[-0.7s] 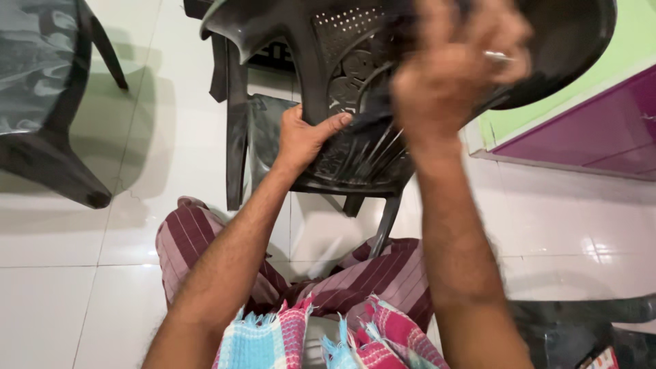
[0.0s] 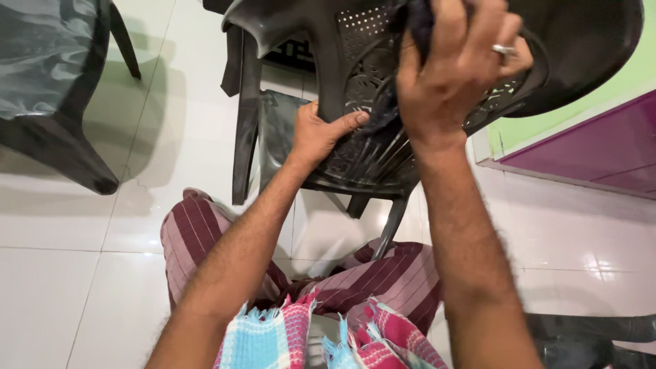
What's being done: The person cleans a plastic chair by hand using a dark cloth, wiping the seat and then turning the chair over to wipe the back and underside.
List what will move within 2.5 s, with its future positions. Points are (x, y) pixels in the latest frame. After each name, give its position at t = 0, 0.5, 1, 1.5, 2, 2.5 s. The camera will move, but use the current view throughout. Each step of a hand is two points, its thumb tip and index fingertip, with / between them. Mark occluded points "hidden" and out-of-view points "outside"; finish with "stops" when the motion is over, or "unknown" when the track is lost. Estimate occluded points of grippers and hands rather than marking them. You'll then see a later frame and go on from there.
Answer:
dark cleaning cloth: (408, 36) (360, 25) (317, 57) (320, 59) (350, 30) (386, 13)
right hand: (415, 32)/(412, 3) (373, 44)/(371, 24) (331, 79)/(321, 69) (335, 73)/(326, 65) (359, 58)/(349, 49) (417, 32)/(387, 2)

